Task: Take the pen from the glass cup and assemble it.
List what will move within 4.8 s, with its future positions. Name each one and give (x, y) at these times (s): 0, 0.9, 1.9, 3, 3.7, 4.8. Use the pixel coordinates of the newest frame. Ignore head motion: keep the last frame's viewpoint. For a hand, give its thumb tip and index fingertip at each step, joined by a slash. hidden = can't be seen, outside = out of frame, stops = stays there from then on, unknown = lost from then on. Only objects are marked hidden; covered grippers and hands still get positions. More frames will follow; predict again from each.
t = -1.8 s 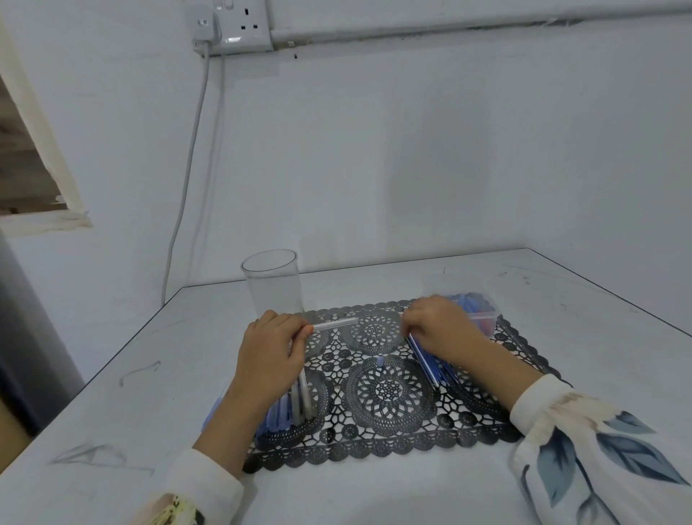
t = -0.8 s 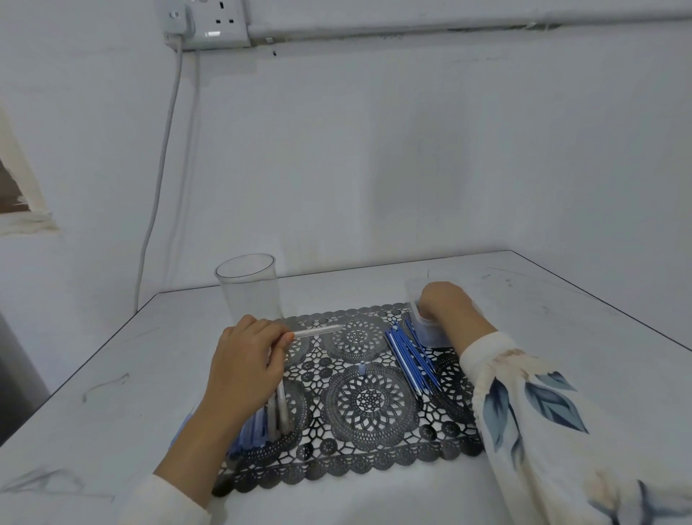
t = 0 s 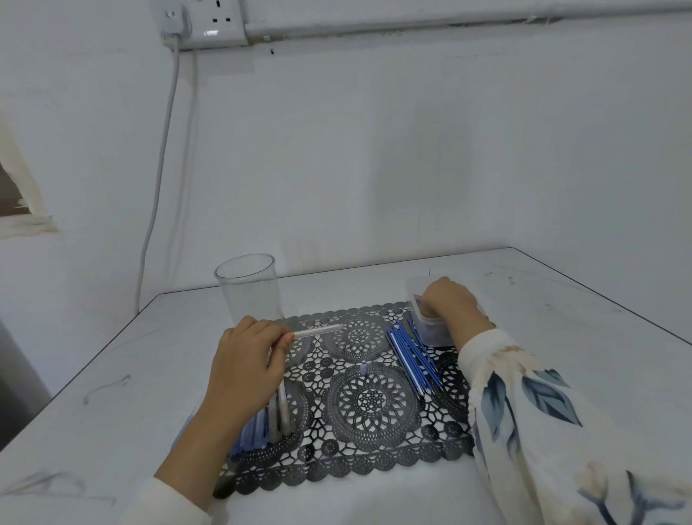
clear pen with blue cap: (299, 333) (299, 333) (298, 335) (303, 335) (305, 333) (313, 337)
single blue ink refill: hidden (430, 254) hidden hidden (360, 321) (336, 332)
left hand: (287, 333)/(290, 340) (285, 334)/(290, 340) (285, 334)/(291, 340) (292, 333)/(297, 339) (294, 333)/(300, 336) (303, 338)/(306, 342)
right hand: (428, 306)/(444, 291) (433, 263)/(426, 253) (396, 333)/(347, 313) (386, 332)/(346, 314) (358, 320)/(369, 312) (377, 348)/(336, 303)

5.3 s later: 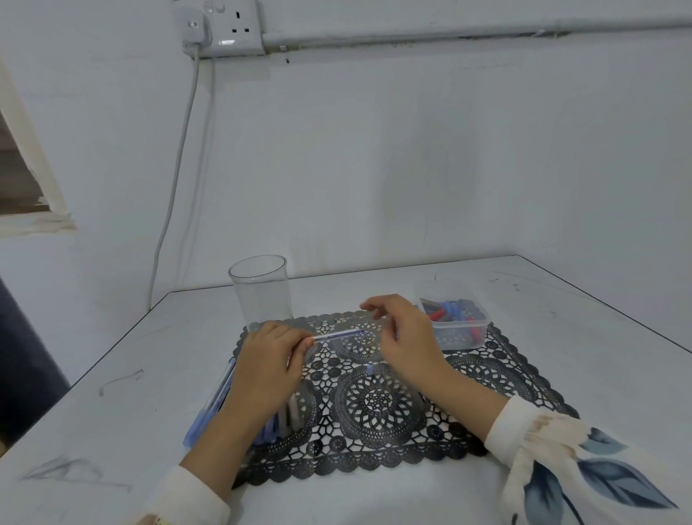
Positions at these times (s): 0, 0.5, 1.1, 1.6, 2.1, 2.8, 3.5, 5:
small blue pen end plug: (370, 369) (366, 369) (367, 323) (361, 324) (362, 326) (363, 331) (362, 328) hidden
right hand: (388, 323)/(359, 303) (357, 373)/(352, 366) (373, 323)/(363, 316) (366, 328)/(355, 319) (365, 329)/(356, 316) (365, 323)/(354, 312) (365, 325)/(361, 336) (357, 341)/(372, 358)

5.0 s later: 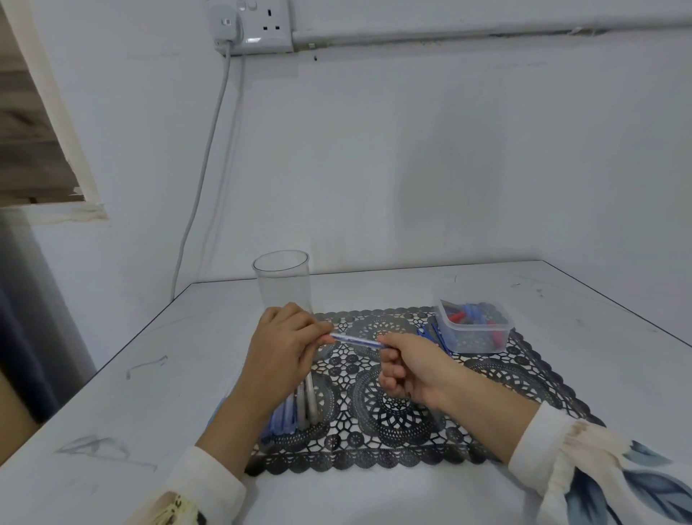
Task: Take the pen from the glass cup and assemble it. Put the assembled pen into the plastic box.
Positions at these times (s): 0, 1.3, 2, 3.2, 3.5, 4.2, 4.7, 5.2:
clear pen with blue cap: (339, 337) (224, 391) stops
small bunch of blue refills: hidden hidden hidden (433, 371) (425, 370) (407, 367) (395, 365) (391, 343)
bunch of blue refills: hidden hidden hidden (443, 350) (445, 348) (442, 348) (451, 345) (445, 318)
left hand: (334, 330)/(331, 326) (236, 384)/(226, 385) (238, 346)/(229, 355) (430, 358)/(423, 359) (415, 335)/(411, 338) (405, 342)/(401, 337) (398, 346)/(395, 347) (389, 338)/(391, 341)
right hand: (376, 339)/(392, 357) (341, 390)/(345, 350) (372, 338)/(370, 339) (443, 361)/(452, 359) (464, 351)/(462, 341) (465, 361)/(459, 355) (467, 363)/(460, 326) (457, 339)/(443, 341)

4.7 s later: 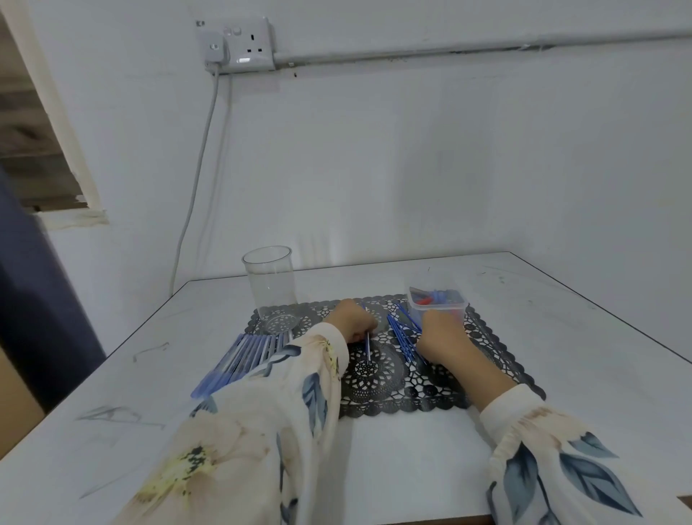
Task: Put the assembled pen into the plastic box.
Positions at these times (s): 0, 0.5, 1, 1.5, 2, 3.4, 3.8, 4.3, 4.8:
small bunch of blue refills: (368, 342) (364, 324) (389, 242) (421, 273) (425, 291) hidden hidden hidden hidden
bunch of blue refills: (414, 323) (408, 299) (441, 240) (437, 269) (431, 286) hidden hidden hidden hidden
bunch of blue refills: (402, 340) (402, 340) (402, 340) (402, 340) (402, 340) (389, 329) (391, 325) (401, 264) (435, 257)
left hand: (370, 326)/(367, 327) (363, 320)/(364, 322) (390, 238)/(389, 238) (425, 279)/(422, 279) (428, 286)/(419, 279) (366, 314)/(354, 308) stops
right hand: (426, 337)/(422, 307) (417, 317)/(406, 319) (434, 256)/(429, 252) (436, 290)/(436, 286) (438, 291)/(437, 279) (405, 334)/(403, 325) (403, 337)/(411, 319) (402, 284)/(390, 272) (429, 268)/(425, 257)

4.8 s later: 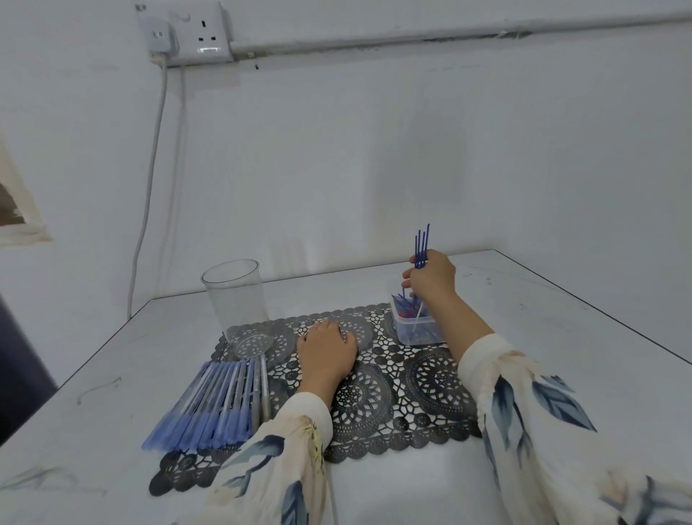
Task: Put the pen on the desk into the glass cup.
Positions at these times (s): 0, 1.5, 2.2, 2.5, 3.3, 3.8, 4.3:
clear pen with blue cap: (176, 406) hidden (172, 401) (141, 344) (216, 264) (229, 319) (229, 319)
bunch of blue refills: (419, 263) (409, 304) stops
clear pen with grey cap: (265, 390) (265, 390) (274, 392) (273, 342) (232, 269) (226, 318) (226, 318)
left hand: (348, 330)/(336, 325) (214, 346)/(214, 350) (171, 409)/(162, 401) (151, 345)/(140, 346) (226, 254)/(222, 252) (211, 267)/(214, 259) (179, 380)/(172, 380)
right hand: (414, 274)/(409, 263) (294, 360)/(285, 354) (269, 391)/(272, 391) (267, 335)/(267, 307) (231, 255)/(232, 252) (247, 260)/(233, 257) (257, 344)/(247, 342)

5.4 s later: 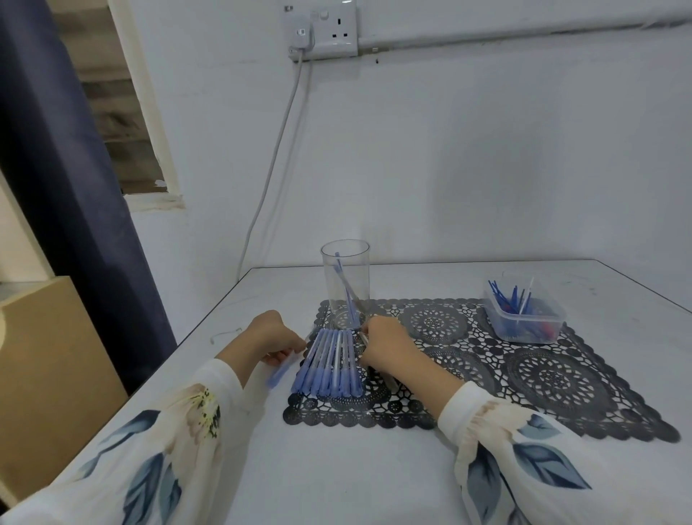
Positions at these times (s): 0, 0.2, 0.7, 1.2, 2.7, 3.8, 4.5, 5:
clear pen with grey cap: (375, 358) (384, 334) (355, 197) (348, 259) (356, 283) (356, 283) hidden hidden
clear pen with blue cap: (290, 360) (284, 314) (296, 198) (342, 267) hidden hidden hidden hidden
clear pen with blue cap: (308, 362) (308, 362) (308, 362) (308, 362) (309, 361) (301, 211) (336, 274) (340, 288)
clear pen with blue cap: (354, 364) (354, 364) (354, 364) (354, 364) (368, 359) (362, 224) (350, 277) (348, 288)
left hand: (299, 348)/(290, 347) (291, 310)/(284, 315) (301, 200)/(264, 160) (336, 233)/(335, 227) (319, 344)/(305, 345) (301, 198)/(284, 164) (338, 236)/(333, 236) (319, 274)/(322, 275)
right hand: (367, 350)/(364, 333) (371, 334)/(362, 314) (357, 197)/(353, 176) (350, 242)/(337, 224) (360, 353)/(359, 337) (362, 224)/(375, 171) (355, 240)/(348, 234) (365, 271)/(360, 264)

